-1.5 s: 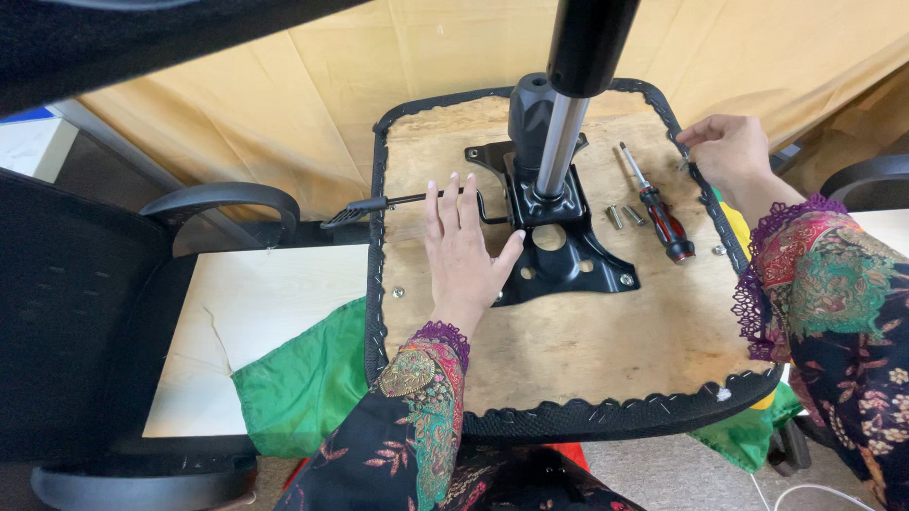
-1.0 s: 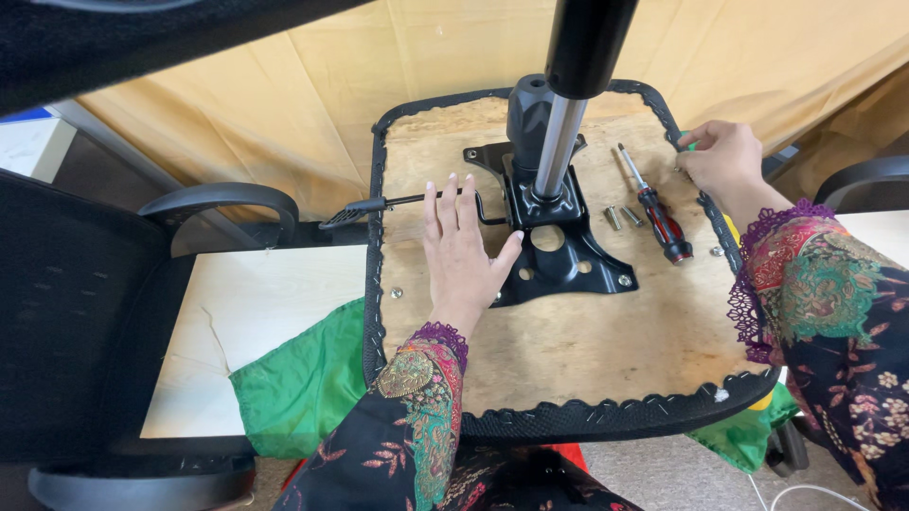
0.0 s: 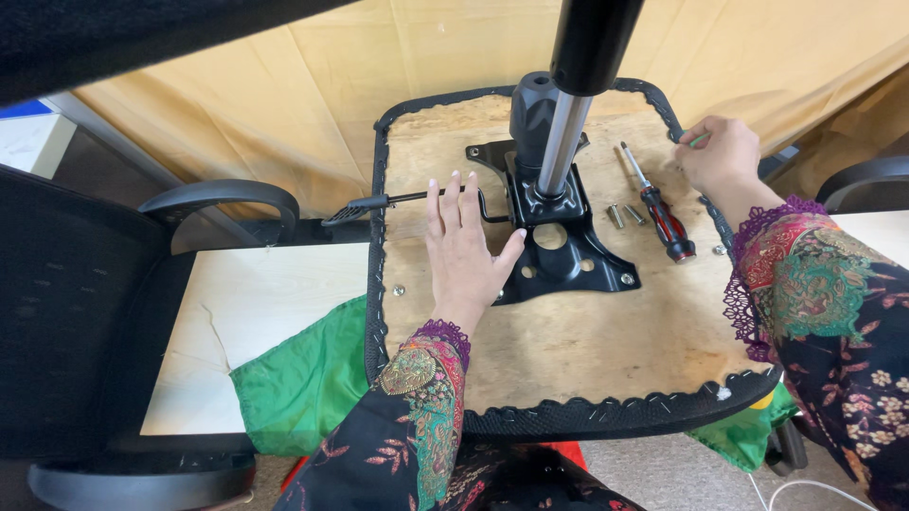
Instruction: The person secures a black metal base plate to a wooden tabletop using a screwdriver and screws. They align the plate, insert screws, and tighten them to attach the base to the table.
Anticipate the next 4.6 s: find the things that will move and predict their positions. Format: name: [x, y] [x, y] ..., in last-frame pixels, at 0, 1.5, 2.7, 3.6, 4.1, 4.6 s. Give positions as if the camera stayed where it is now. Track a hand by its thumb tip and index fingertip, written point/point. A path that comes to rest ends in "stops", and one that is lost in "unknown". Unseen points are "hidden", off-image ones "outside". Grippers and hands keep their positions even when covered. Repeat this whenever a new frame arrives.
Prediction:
right hand: [686, 152]/[687, 146] [695, 161]/[672, 154] [680, 159]/[686, 155] [687, 161]/[684, 156] [688, 171]/[675, 158] [690, 161]/[671, 157]

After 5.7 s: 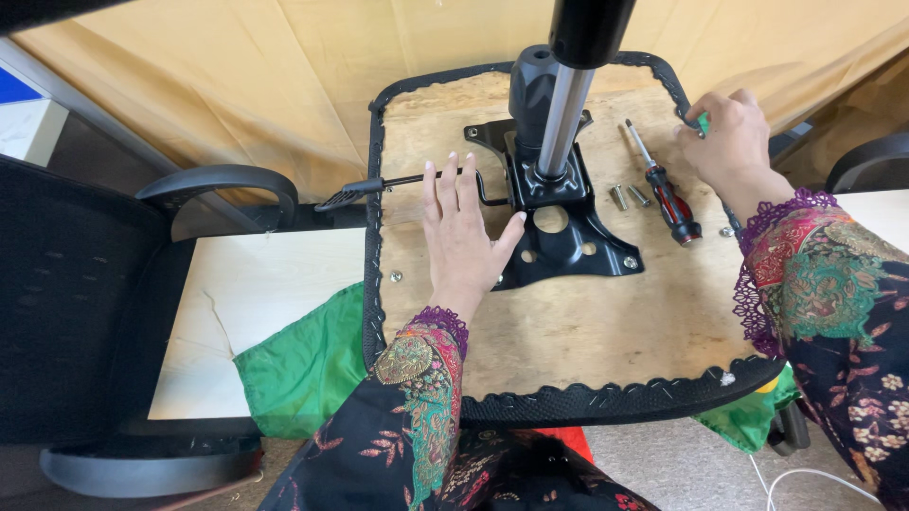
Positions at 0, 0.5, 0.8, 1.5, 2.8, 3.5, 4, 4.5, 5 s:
silver screw: [686, 138] [687, 136] [691, 136] [691, 140] [693, 139] [693, 138] [693, 136] [698, 122] [627, 187]
right hand: [689, 136]/[696, 123] [691, 142]/[684, 129] [698, 134]/[690, 124] [703, 137]/[686, 130] [707, 129]/[691, 129] [707, 121]/[691, 124] [696, 132]/[697, 125] [717, 112]/[696, 109] [633, 188]/[632, 174]

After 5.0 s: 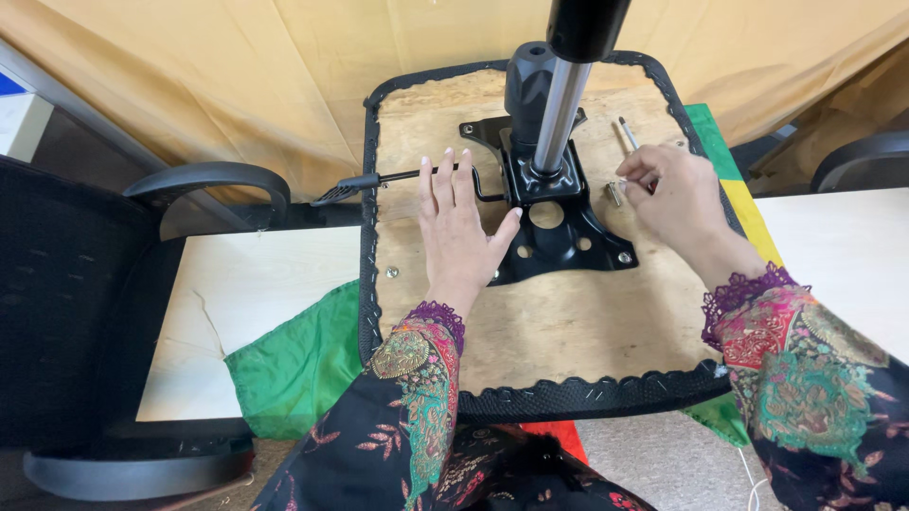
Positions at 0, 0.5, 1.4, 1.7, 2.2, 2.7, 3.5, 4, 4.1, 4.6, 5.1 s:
red and black screwdriver: [642, 163] [642, 163] [666, 195] [674, 210] [657, 238] [651, 254] [822, 212] [794, 221] [781, 223] [770, 215] [778, 219]
right hand: [625, 186]/[625, 172] [624, 205]/[623, 197] [653, 214]/[658, 190] [671, 210]/[686, 188] [673, 221]/[686, 206] [696, 197]/[735, 195] [866, 156]/outside [842, 154]/[893, 134] [835, 151]/[892, 122] [845, 135]/[873, 101] [855, 129]/[858, 105]

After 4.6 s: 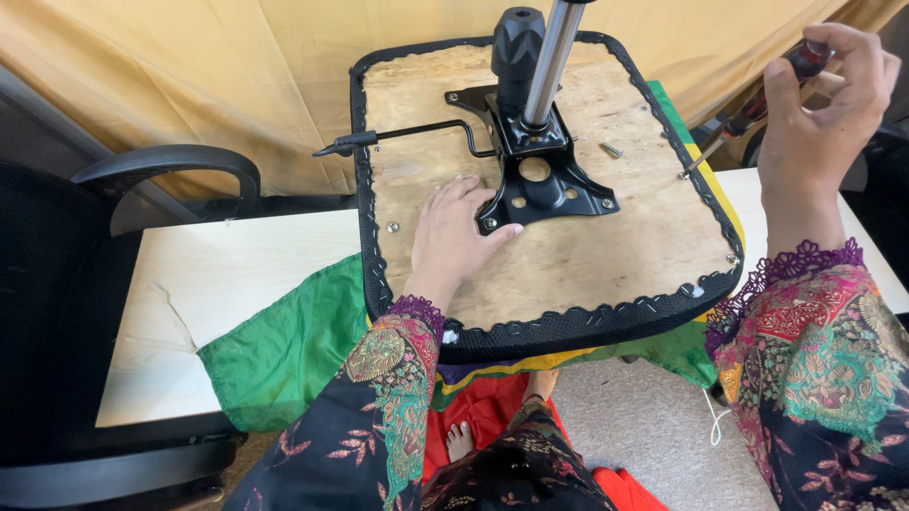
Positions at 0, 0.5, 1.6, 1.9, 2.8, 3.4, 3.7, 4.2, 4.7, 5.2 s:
right hand: [785, 85]/[806, 52] [793, 77]/[795, 56] [809, 68]/[784, 56] [799, 61]/[784, 47] [795, 56]/[783, 59] [801, 54]/[781, 54] [784, 59]/[774, 44] [772, 66]/[775, 68] [803, 52]/[779, 44] [817, 49]/[786, 56]

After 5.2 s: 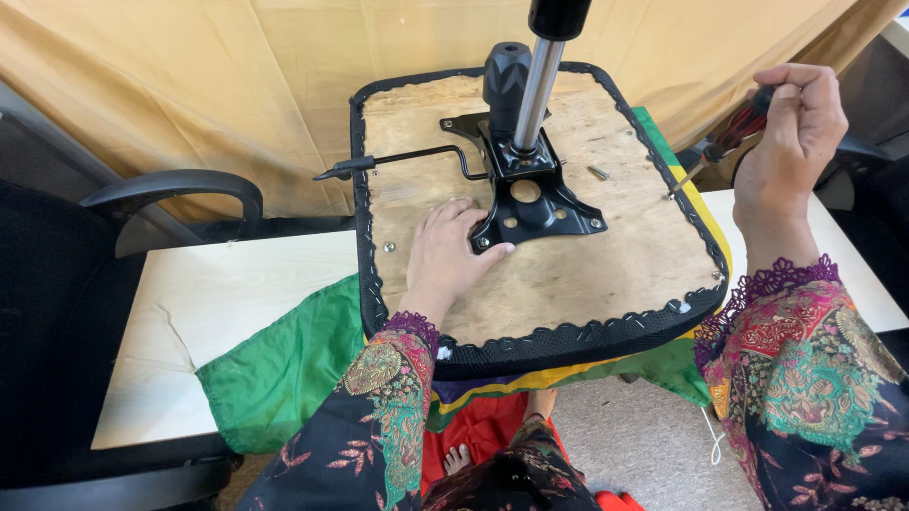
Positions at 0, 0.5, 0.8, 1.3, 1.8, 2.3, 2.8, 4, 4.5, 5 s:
red and black screwdriver: [729, 136] [723, 133] [724, 132] [723, 131] [721, 133] [724, 139] [726, 140] [718, 139] [730, 137] [670, 158]
right hand: [789, 80]/[760, 86] [759, 78]/[746, 75] [760, 71]/[742, 69] [768, 82]/[741, 75] [755, 86]/[733, 81] [748, 86]/[745, 87] [772, 79]/[747, 75] [758, 77]/[737, 71] [750, 110]/[779, 64] [689, 164]/[723, 160]

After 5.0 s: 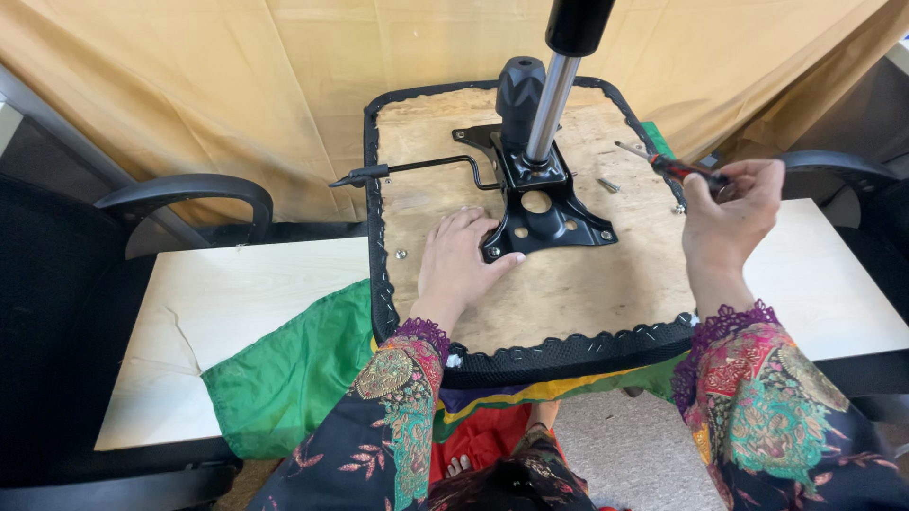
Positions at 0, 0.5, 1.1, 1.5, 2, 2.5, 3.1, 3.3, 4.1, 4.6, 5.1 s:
red and black screwdriver: [677, 170] [642, 199] stops
right hand: [697, 177]/[730, 174] [643, 226]/[661, 220] [680, 207]/[698, 205] [672, 206]/[683, 206] [670, 203]/[693, 206] [682, 208]/[678, 196] [682, 208]/[679, 200] [674, 207]/[685, 205] [679, 206]/[675, 195] stops

